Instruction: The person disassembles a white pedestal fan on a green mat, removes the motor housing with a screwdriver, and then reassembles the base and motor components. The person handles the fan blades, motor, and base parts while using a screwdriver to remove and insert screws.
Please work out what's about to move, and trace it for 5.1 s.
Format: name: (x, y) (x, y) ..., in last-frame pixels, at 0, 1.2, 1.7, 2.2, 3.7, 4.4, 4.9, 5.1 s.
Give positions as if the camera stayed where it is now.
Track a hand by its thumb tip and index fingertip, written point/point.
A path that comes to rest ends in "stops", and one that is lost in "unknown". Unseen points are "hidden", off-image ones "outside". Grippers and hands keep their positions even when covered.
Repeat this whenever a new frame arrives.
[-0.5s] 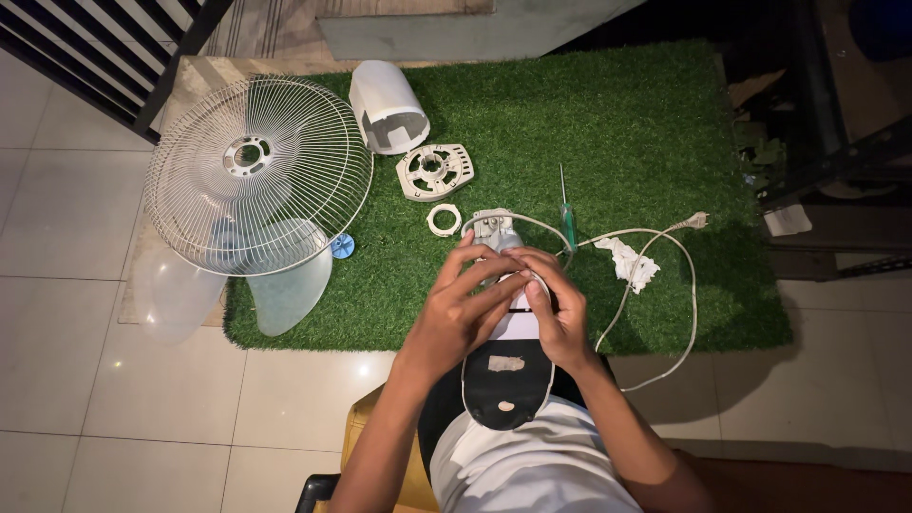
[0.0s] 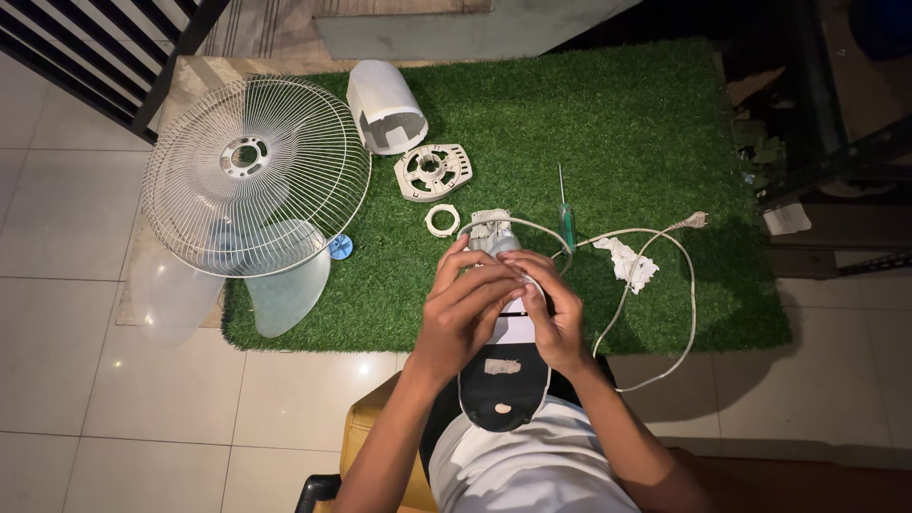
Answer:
left hand: (511, 298)/(519, 282) (513, 294)/(509, 277) (514, 295)/(511, 279) (512, 299)/(509, 280) (514, 307)/(499, 260) (514, 295)/(513, 255) (530, 327)/(515, 261) (529, 326)/(513, 262)
right hand: (526, 286)/(511, 262) (525, 284)/(508, 263) (524, 285)/(510, 261) (524, 286)/(508, 265) (542, 291)/(527, 251) (541, 318)/(543, 255) (546, 325)/(546, 260) (541, 328)/(544, 260)

